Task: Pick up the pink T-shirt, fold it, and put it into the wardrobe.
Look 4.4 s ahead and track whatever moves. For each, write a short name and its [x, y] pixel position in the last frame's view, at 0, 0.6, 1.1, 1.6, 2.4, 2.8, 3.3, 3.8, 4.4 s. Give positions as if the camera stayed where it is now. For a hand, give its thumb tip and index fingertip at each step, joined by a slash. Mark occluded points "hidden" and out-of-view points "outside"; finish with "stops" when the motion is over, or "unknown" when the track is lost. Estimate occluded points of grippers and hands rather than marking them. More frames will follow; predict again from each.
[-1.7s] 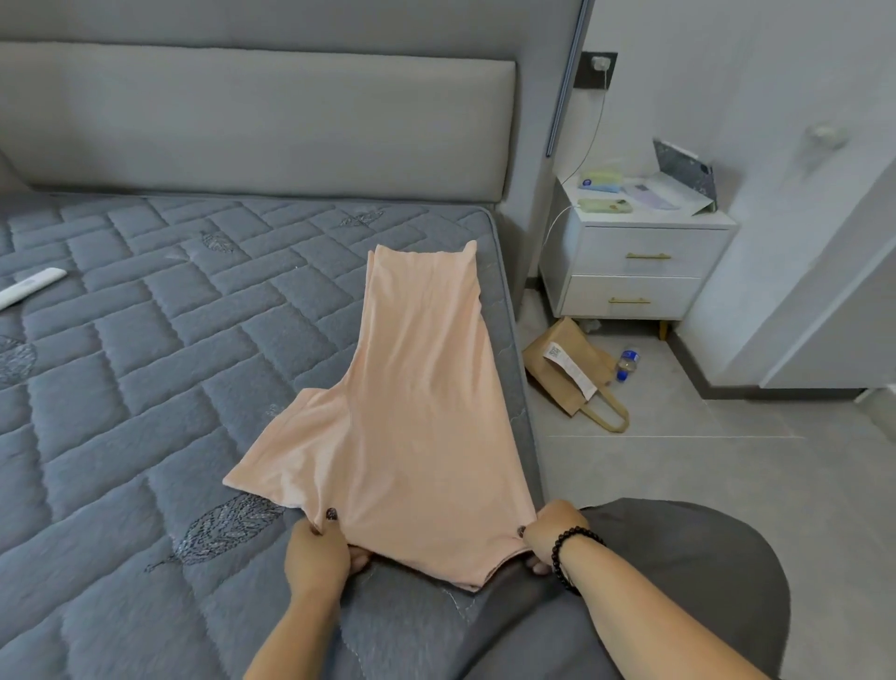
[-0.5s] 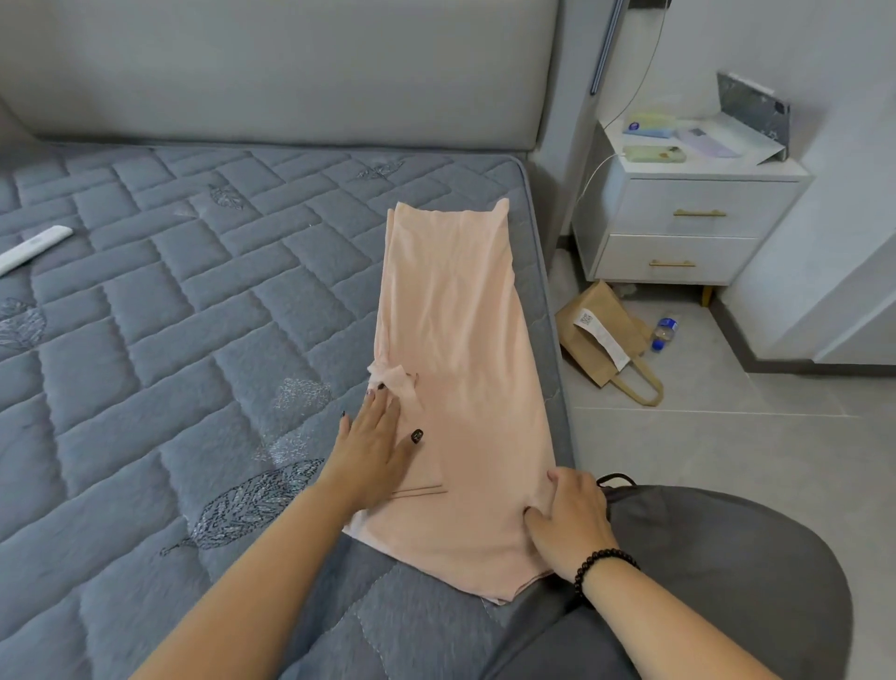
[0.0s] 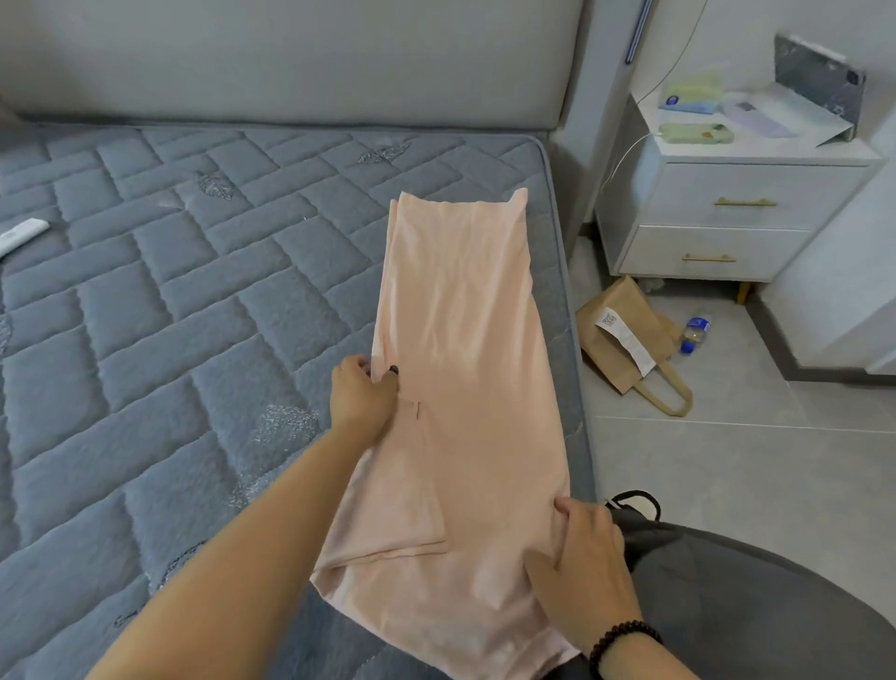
pink T-shirt: [462, 435] [463, 431] [468, 456] [486, 668] [459, 327] [454, 325] [458, 345] [467, 485] [463, 479]
left hand: [392, 369]/[382, 372] [399, 490]/[383, 495] [368, 586]/[364, 590] outside [374, 213]/[384, 215] [418, 355]/[378, 321] [382, 422]/[389, 428] [350, 585]/[350, 579] [356, 388]/[350, 375]
right hand: [533, 542]/[553, 494] [514, 546]/[546, 536] [553, 593]/[563, 601] outside [540, 202]/[526, 200] [512, 359]/[533, 325] [548, 419]/[556, 409] [585, 611]/[599, 596] [482, 345]/[465, 307]

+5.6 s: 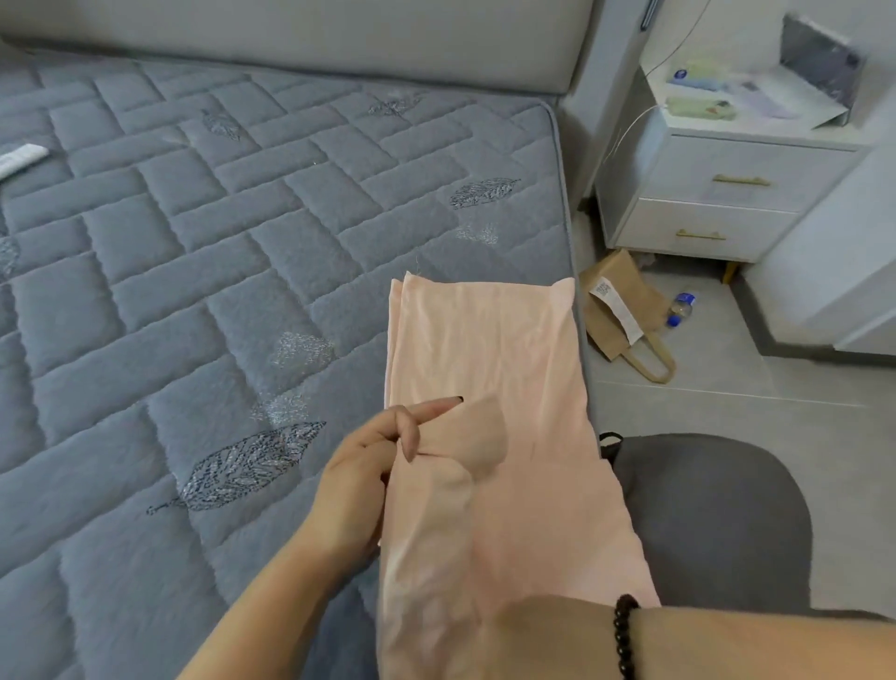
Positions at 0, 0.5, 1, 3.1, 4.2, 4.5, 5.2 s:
pink T-shirt: hidden hidden outside outside [479, 408] [482, 413] [486, 416]

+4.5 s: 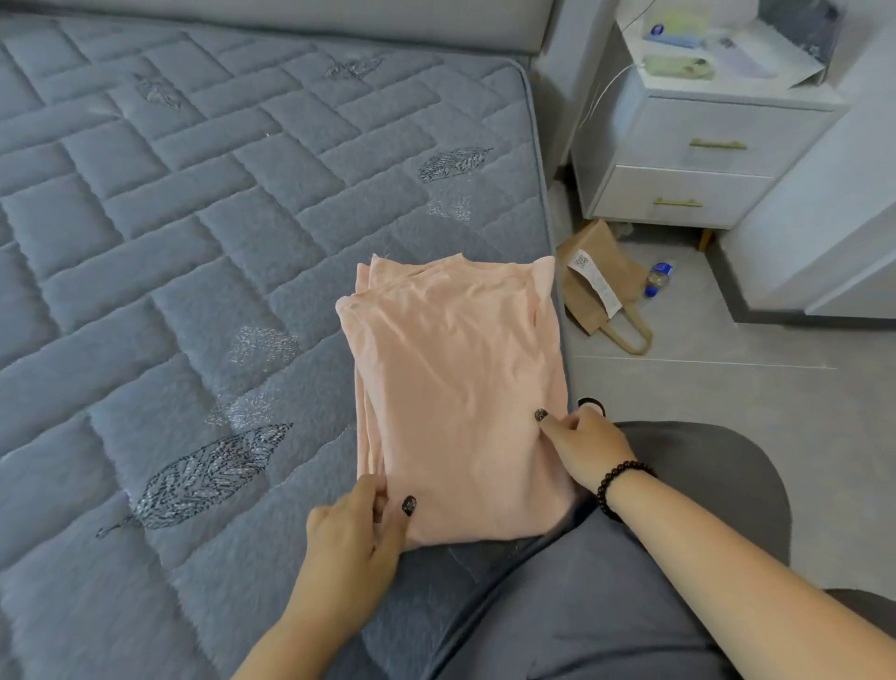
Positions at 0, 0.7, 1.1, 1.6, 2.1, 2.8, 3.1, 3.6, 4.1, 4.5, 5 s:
pink T-shirt: [459, 404] [463, 407] [469, 421] [469, 298] [464, 310] [463, 322] [456, 322] [462, 325] [624, 266] outside outside
left hand: [408, 499]/[400, 500] [427, 525]/[392, 514] [433, 548]/[384, 580] [400, 235]/[356, 210] [358, 317]/[358, 338] [376, 270]/[365, 295] [409, 310]/[383, 331] [416, 336]/[411, 345] [566, 247]/[541, 254] outside/[881, 16] outside
right hand: [538, 408]/[560, 434] [551, 500]/[583, 505] [565, 528]/[577, 536] [564, 238]/[557, 251] [556, 327]/[559, 350] [542, 279]/[546, 301] [519, 314]/[551, 316] [517, 321]/[541, 318] [680, 260]/[688, 239] outside unknown

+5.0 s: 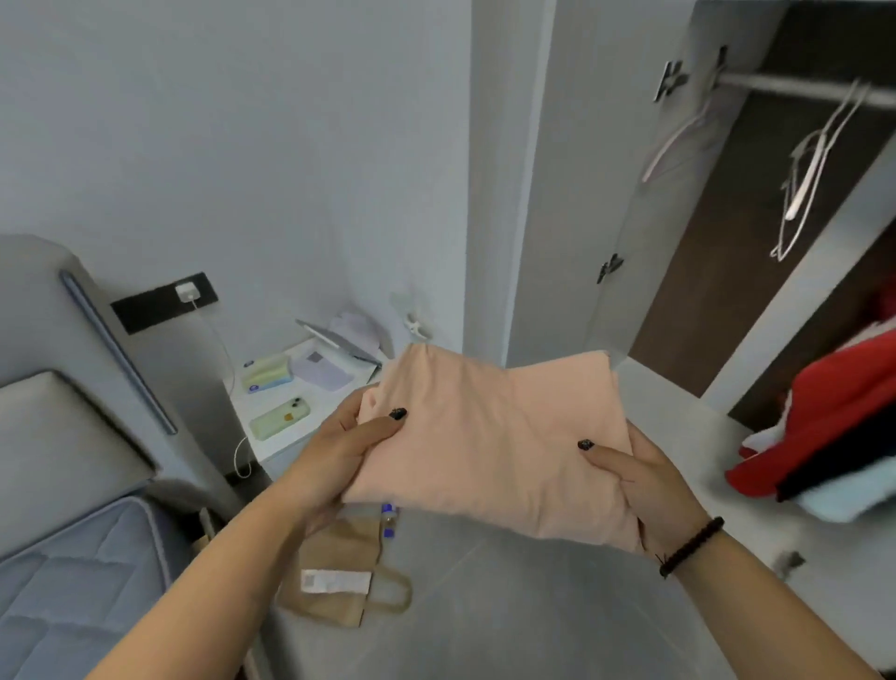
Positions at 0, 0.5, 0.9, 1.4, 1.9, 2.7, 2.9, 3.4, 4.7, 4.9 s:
pink T-shirt: [497, 449] [860, 202] outside outside outside outside outside outside outside outside
plain white wardrobe door: [588, 182] [588, 182] [588, 182] [588, 182] [588, 182] [588, 182] [588, 182] [588, 182] [588, 182] outside
left hand: [407, 418]/[406, 392] [704, 197]/[693, 184] [838, 79]/[829, 85] outside outside outside outside outside outside outside
right hand: [578, 445]/[573, 412] outside outside outside outside outside outside outside outside outside

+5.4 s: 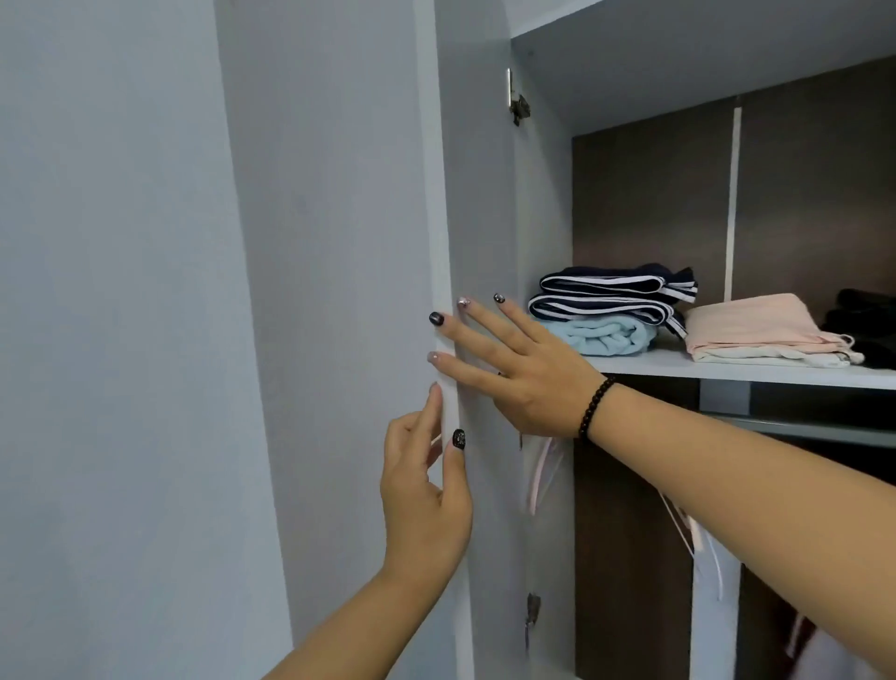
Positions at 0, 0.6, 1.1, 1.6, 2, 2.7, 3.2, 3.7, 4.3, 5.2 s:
plain white wardrobe door: [479, 351] [614, 336] [634, 334] [625, 340] [624, 326] [639, 305] [638, 328] stops
left hand: [457, 437]/[437, 383] [749, 442]/[677, 354] [795, 406]/[738, 339] [793, 391]/[739, 333] [789, 392]/[738, 336] [796, 401]/[761, 336] outside unknown
right hand: [495, 361]/[435, 343] [775, 351]/[713, 325] [856, 347]/[792, 314] [848, 367]/[792, 316] [833, 369]/[789, 312] outside unknown

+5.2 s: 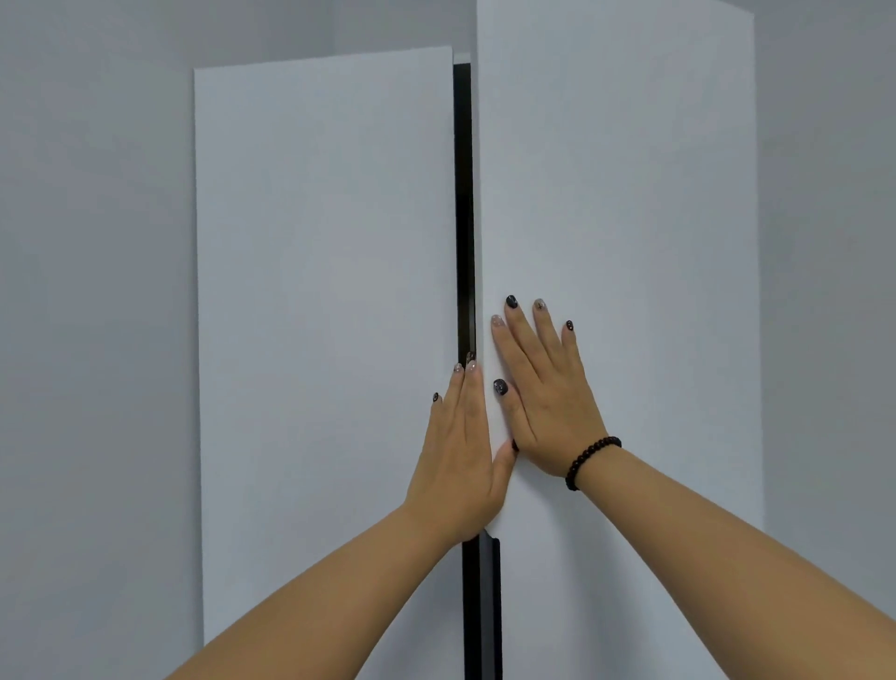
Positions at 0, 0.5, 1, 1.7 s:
left hand: [511, 434]/[474, 368] [481, 416]/[447, 370] [470, 408]/[432, 372] [468, 412]/[433, 373]
right hand: [504, 374]/[500, 317] [493, 378]/[485, 335] [498, 391]/[489, 352] [500, 408]/[496, 369]

